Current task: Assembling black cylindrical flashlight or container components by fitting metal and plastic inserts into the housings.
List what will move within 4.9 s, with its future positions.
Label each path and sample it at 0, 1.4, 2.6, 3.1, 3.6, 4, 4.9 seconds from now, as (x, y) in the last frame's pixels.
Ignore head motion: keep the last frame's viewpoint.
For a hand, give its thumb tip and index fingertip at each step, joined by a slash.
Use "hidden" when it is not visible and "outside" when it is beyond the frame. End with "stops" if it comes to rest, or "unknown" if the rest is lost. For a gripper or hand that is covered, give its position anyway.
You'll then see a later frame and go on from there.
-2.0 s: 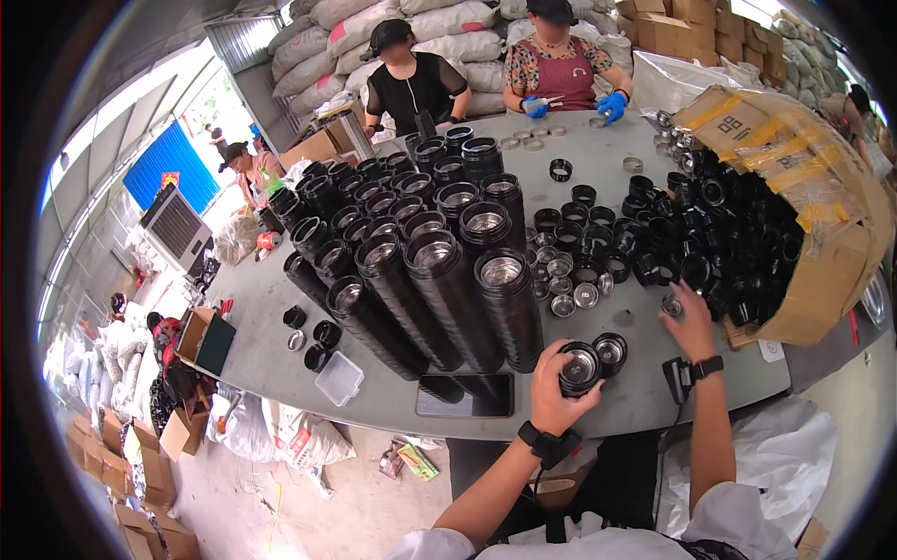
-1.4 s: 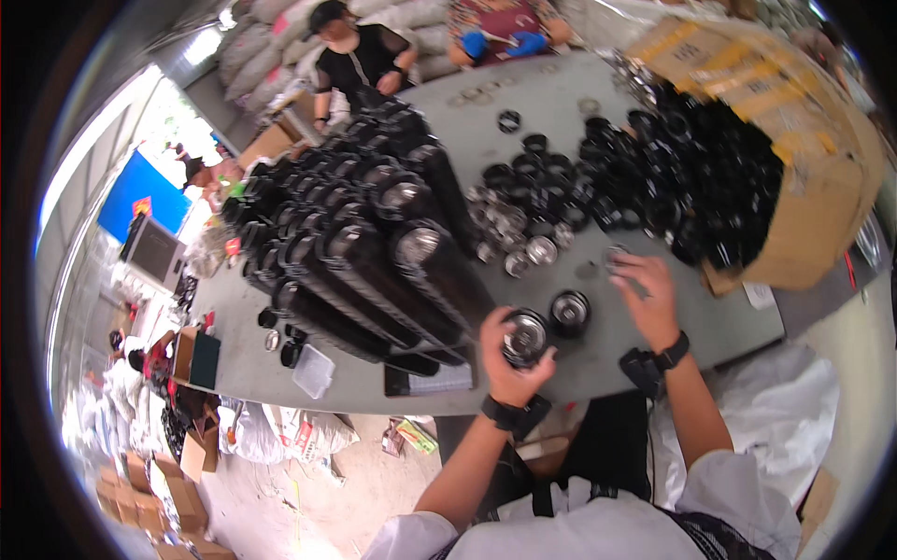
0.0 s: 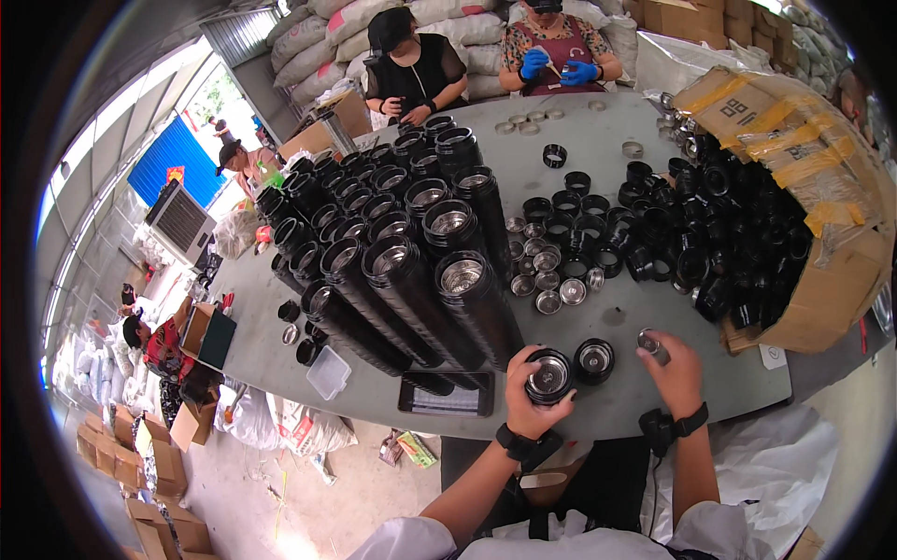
stack of black lid housings: (547, 378) (548, 368) (552, 367) (547, 367) (546, 359) (539, 376) (565, 371)
black plastic ring housing: (594, 360) (594, 360) (603, 338) (602, 334) (604, 367) (601, 383) (610, 372)
left hand: (573, 393)/(539, 363) (574, 386)/(527, 347) (576, 385)/(528, 344) (573, 383)/(523, 344) (572, 374)/(521, 335) (563, 390)/(518, 355) (587, 387)/(539, 348)
right hand: (637, 362)/(645, 339) (580, 382)/(586, 332) (621, 346)/(617, 338) (633, 326)/(619, 326) (608, 376)/(619, 361) (640, 360)/(645, 348) (608, 399)/(611, 380)

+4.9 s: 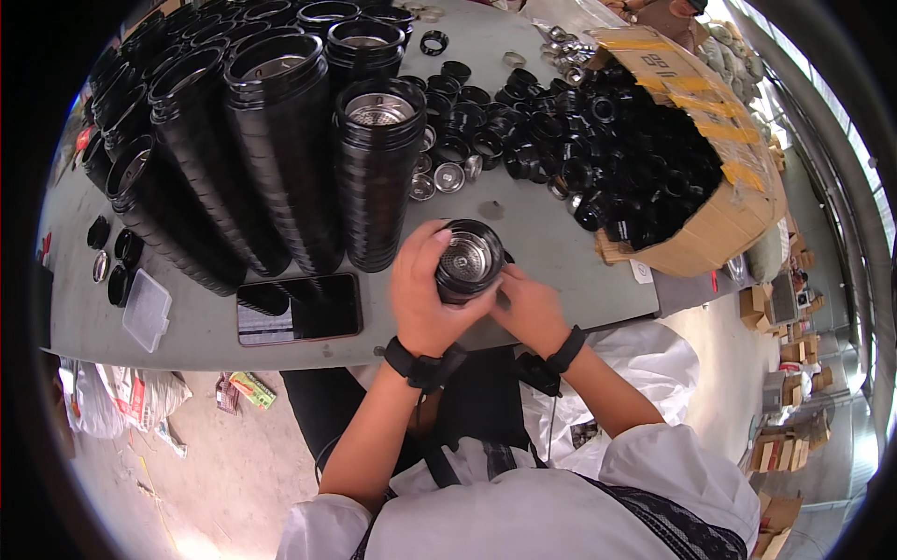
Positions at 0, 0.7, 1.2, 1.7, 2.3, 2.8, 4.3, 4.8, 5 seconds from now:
stack of black lid housings: (468, 262) (459, 255) (447, 259) (437, 249) (376, 164) (368, 156) (362, 146) stops
black plastic ring housing: (506, 266) (509, 253) (481, 249) hidden hidden hidden hidden hidden hidden
round metal strainer insert: hidden (507, 251) (479, 246) hidden hidden hidden hidden hidden hidden
left hand: (487, 282)/(443, 230) (478, 279)/(431, 220) (464, 288)/(405, 229) (440, 294)/(404, 248) (413, 294)/(405, 286) (419, 302)/(418, 293) (424, 301)/(426, 293) (429, 300)/(430, 290) (510, 297)/(509, 281)
right hand: (489, 300)/(489, 277) (493, 267)/(514, 225) (443, 290)/(459, 208) (434, 306)/(448, 247) (389, 220)/(400, 170) (383, 215)/(397, 156) (386, 211)/(391, 162) stops

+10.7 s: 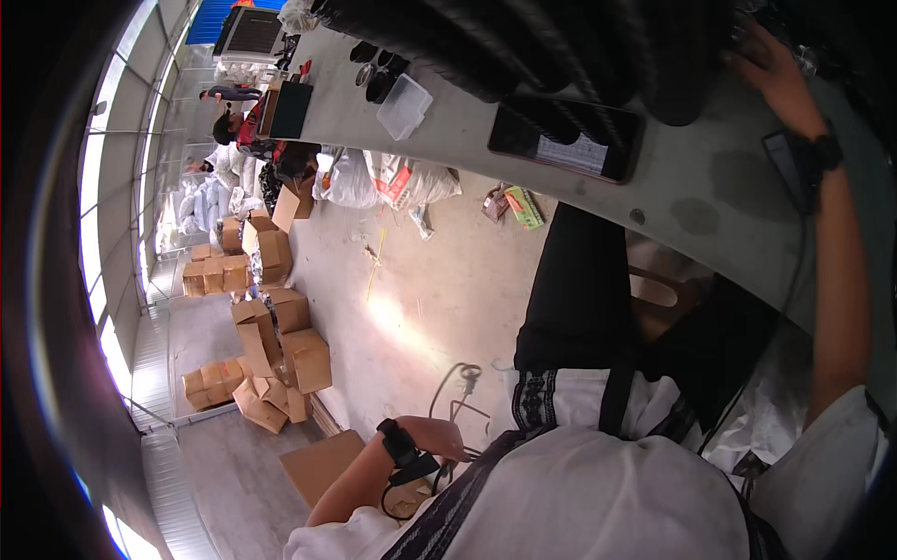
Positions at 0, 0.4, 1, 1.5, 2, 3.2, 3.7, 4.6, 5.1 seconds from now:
right hand: (730, 54)/(729, 15) (731, 53)/(736, 12) (773, 58)/(766, 45) (766, 392)/(763, 387) (746, 305)/(744, 306) (717, 371)/(712, 376) (765, 358)/(758, 364) (771, 367)/(763, 355) (763, 370)/(759, 354)

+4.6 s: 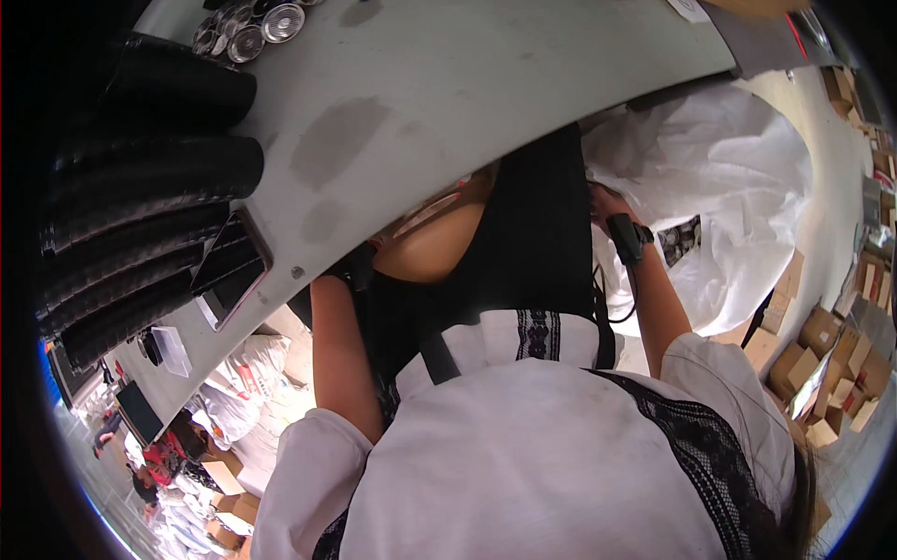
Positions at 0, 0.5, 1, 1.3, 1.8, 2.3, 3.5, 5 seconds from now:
left hand: (356, 234)/(355, 220) (329, 211)/(331, 199) (333, 197)/(340, 187) (327, 188)/(336, 181) (286, 214)/(292, 201) (267, 282)/(270, 266) (403, 328)/(406, 323) (393, 367)/(401, 368)
right hand: (589, 184)/(575, 184) (587, 193)/(573, 187) (588, 200)/(575, 191) (587, 209)/(572, 196) (583, 212)/(575, 197) (605, 191)/(593, 183) (639, 40)/(616, 40) (379, 29)/(364, 7)

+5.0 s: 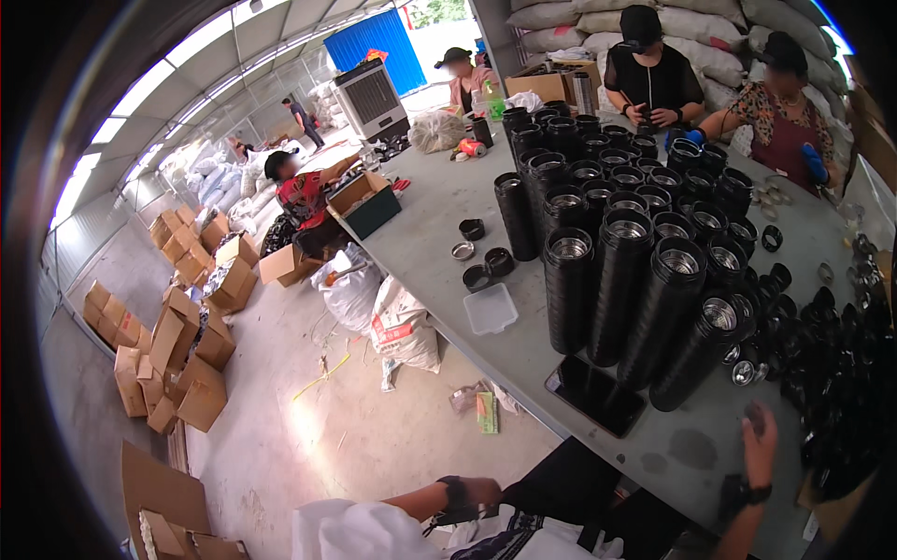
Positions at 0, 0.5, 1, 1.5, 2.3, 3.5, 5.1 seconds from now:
red snack packet: hidden hidden hidden hidden hidden (685, 481) (692, 541)
left hand: (503, 502)/(497, 506) (505, 515)/(515, 511) (512, 522)/(525, 498) (501, 514)/(512, 492) (500, 516)/(500, 517) (690, 454)/(692, 467) (679, 543)/(685, 541)
right hand: (749, 428)/(758, 408) (732, 405)/(738, 390) (730, 407)/(734, 396) (728, 406)/(733, 397) (734, 399)/(735, 390) (682, 497)/(700, 483) (698, 529)/(692, 530)

